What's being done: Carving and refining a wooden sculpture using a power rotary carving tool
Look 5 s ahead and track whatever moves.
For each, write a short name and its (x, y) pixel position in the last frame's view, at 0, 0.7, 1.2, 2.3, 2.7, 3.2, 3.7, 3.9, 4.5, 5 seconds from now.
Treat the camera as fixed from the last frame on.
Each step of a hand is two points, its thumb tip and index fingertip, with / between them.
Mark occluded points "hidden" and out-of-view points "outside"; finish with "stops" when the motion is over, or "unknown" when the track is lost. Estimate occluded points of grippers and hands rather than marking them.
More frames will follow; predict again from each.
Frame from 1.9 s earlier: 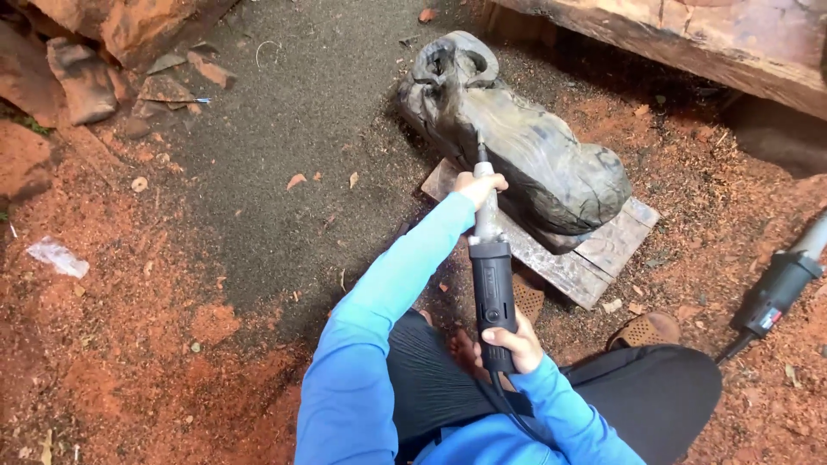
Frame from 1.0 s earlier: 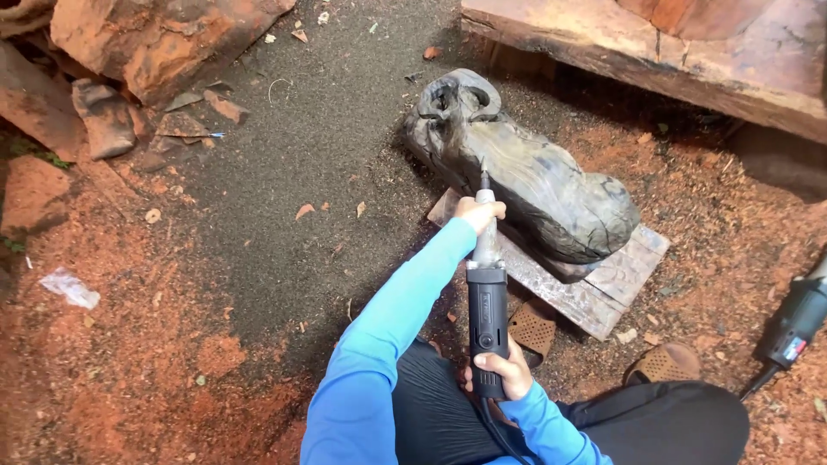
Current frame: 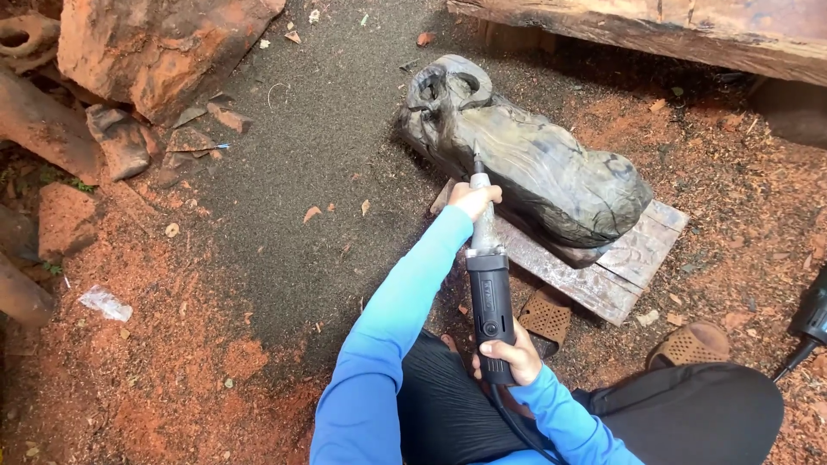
black and silver rotary carving tool: (487, 266) (489, 265) (490, 265) (498, 284) (482, 284) (571, 332) (560, 317) (564, 316) (563, 324) (567, 326)
left hand: (495, 196)/(491, 202) (499, 196)/(492, 200) (504, 197)/(498, 203) (520, 212)/(522, 214) (470, 201)/(468, 197) (540, 258)/(554, 255) (543, 255)/(541, 262) (551, 255)/(559, 256) (559, 262)/(585, 260) (565, 264)/(590, 262)
right hand: (488, 349)/(480, 312) (487, 349)/(481, 313) (485, 351)/(478, 313) (480, 372)/(491, 329) (520, 384)/(527, 306) (616, 422)/(623, 363) (585, 404)/(601, 352) (585, 404)/(605, 353) (567, 413)/(597, 366) (567, 413)/(599, 367)

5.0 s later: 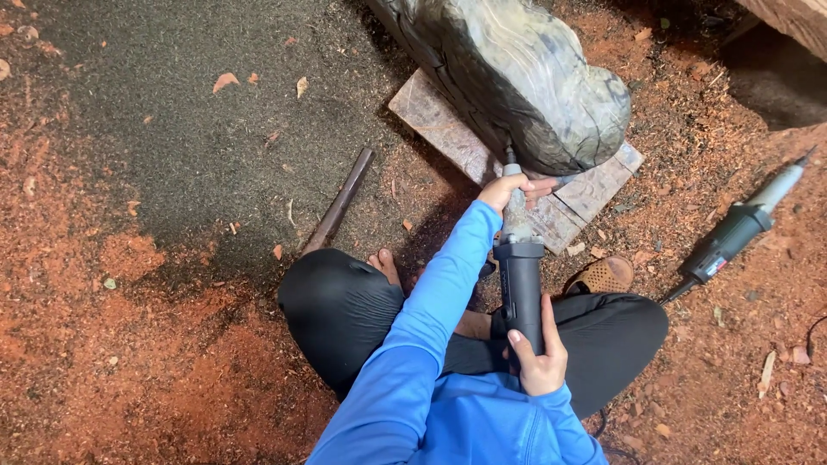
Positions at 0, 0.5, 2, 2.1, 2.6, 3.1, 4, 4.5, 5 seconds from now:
black and silver rotary carving tool: (519, 253) (526, 260) (534, 259) (536, 259) (551, 264) (547, 259) (536, 269) (543, 280) (496, 242)
left hand: (525, 188)/(548, 189) (535, 194)/(554, 189) (535, 190)/(539, 185) (536, 190)/(556, 183) (547, 195)/(559, 176) (540, 188)/(558, 175) (524, 199)/(541, 192) (540, 212)/(550, 211) (502, 166)/(510, 173)
right hand: (512, 336)/(547, 295) (522, 344)/(556, 303) (538, 346)/(568, 301) (540, 347)/(571, 302) (565, 352)/(589, 302) (559, 347)/(584, 300) (554, 358)/(573, 309) (558, 373)/(574, 319) (499, 322)/(527, 270)

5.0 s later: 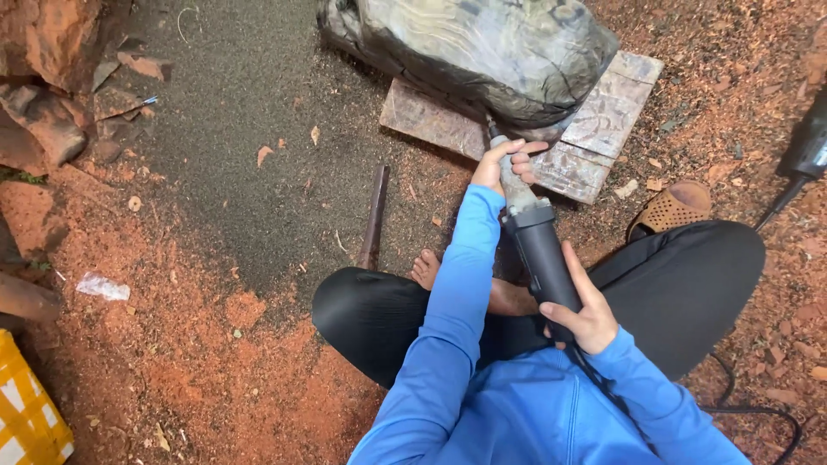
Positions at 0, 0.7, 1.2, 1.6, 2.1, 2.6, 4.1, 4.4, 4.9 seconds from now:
black and silver rotary carving tool: (531, 221) (539, 233) (576, 237) (603, 239) (620, 239) (632, 250) (585, 226) (606, 228) (635, 225)
left hand: (520, 137)/(541, 139) (526, 159)/(540, 152) (545, 163)/(554, 150) (565, 163)/(571, 152) (575, 169)/(576, 154) (595, 172)/(599, 161) (567, 143)/(568, 141) (573, 148)/(578, 136) (592, 151)/(599, 138)
right hand: (543, 307)/(565, 243) (564, 322)/(579, 251) (623, 328)/(618, 252) (670, 326)/(650, 251) (697, 320)/(672, 251) (706, 345)/(682, 263) (613, 310)/(618, 245) (652, 318)/(645, 246) (699, 318)/(676, 245)

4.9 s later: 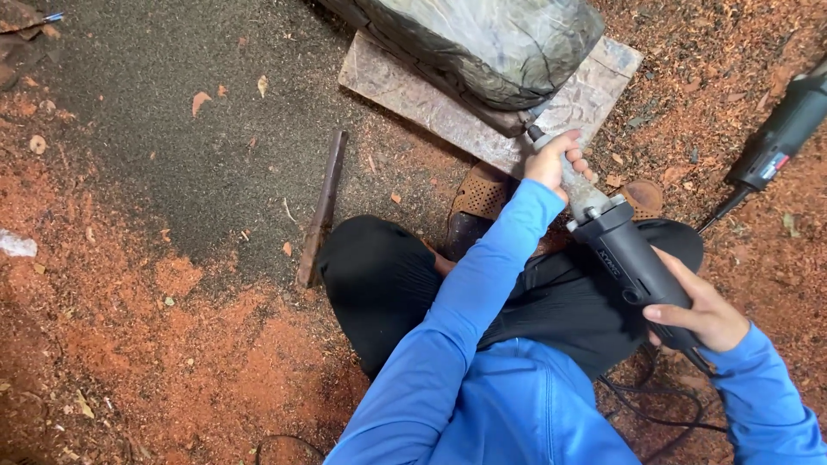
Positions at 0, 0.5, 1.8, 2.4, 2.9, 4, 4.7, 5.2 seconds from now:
black and silver rotary carving tool: (603, 223) (612, 222) (738, 225) (720, 170) (676, 169) (666, 191) (586, 212) (491, 202)
dark wooden buffalo sculpture: (465, 34) (465, 34) outside outside outside outside (366, 12) (366, 12)
left hand: (571, 141)/(578, 127) (578, 136)/(585, 124) outside outside outside (506, 114)/(416, 77) (523, 156)/(556, 131) (466, 115)/(504, 104)
right hand: (653, 320)/(640, 247) (662, 318)/(650, 246) (666, 322)/(665, 263) (655, 277)/(652, 219) (620, 276)/(620, 217) (618, 302)/(609, 239) (582, 311)/(568, 277) (509, 294)/(503, 267)

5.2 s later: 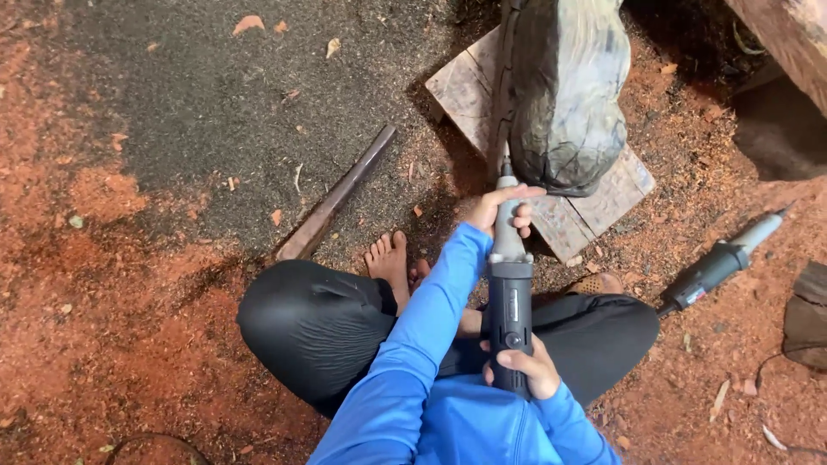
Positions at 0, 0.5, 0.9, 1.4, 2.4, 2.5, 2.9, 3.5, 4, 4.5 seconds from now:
black and silver rotary carving tool: (510, 270) (508, 269) (508, 269) (507, 263) (517, 271) (519, 273) (526, 277) (532, 282) stops
left hand: (520, 188)/(544, 191) (519, 195)/(541, 187) (519, 197)/(544, 185) (521, 189)/(549, 189) (522, 200)/(541, 180) (523, 201)/(540, 179) (531, 193)/(540, 181) (528, 206)/(532, 186) (526, 208)/(525, 188) (524, 213)/(525, 191)
right hand: (507, 359)/(495, 329) (500, 356)/(491, 324) (502, 356)/(493, 327) (490, 349)/(483, 322) (522, 359)/(508, 331) (525, 360)/(511, 329) (543, 363)/(517, 329) (565, 365)/(530, 334) (576, 361)/(538, 333) (574, 365)/(538, 337)

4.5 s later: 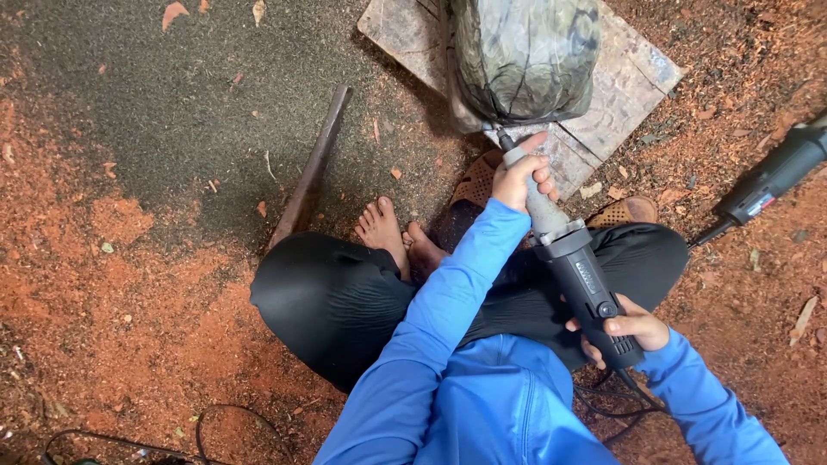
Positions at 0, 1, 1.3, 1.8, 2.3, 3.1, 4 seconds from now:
black and silver rotary carving tool: (563, 244) (581, 255) (543, 261) (519, 241) stops
left hand: (540, 160)/(543, 132) (562, 177)/(573, 163) (570, 176)/(565, 175) (547, 163)/(536, 145) (544, 161)/(537, 140) (543, 162)/(533, 141) (543, 157)/(534, 132)
right hand: (612, 328)/(573, 297) (612, 333)/(586, 314) (547, 328)/(538, 309) (520, 302)/(518, 301) (520, 301)/(521, 297) (517, 304)/(519, 302) (511, 302)/(517, 296)

